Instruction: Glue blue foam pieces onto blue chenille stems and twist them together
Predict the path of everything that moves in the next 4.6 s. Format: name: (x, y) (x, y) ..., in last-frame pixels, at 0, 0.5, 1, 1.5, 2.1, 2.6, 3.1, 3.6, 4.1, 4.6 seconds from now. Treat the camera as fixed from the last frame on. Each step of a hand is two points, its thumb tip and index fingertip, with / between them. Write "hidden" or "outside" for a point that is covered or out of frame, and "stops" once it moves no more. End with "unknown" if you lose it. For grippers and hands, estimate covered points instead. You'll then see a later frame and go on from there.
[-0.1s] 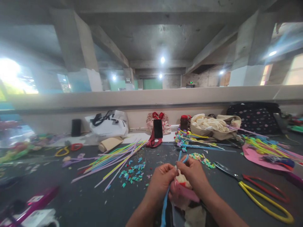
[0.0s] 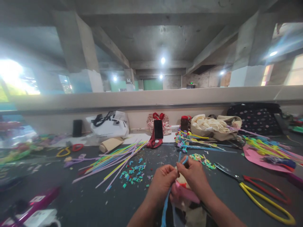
twisted blue chenille stems: (167, 194) (166, 190) (163, 185) (166, 189) (164, 186) (164, 190) (165, 190) (163, 186) (162, 187) (160, 187)
left hand: (180, 169)/(178, 177) (177, 169)/(178, 176) (173, 170)/(175, 176) (176, 172)/(179, 180) (174, 169)/(178, 177) (176, 172)/(179, 179) (177, 169)/(179, 178) (174, 171)/(177, 178) stops
right hand: (179, 165)/(182, 170) (177, 166)/(179, 168) (178, 167)/(178, 167) (178, 167)/(181, 172) (178, 166)/(177, 169) (177, 165)/(181, 169) (178, 168)/(179, 171) (179, 169)/(175, 157) (178, 171)/(178, 180) (183, 163)/(182, 171)

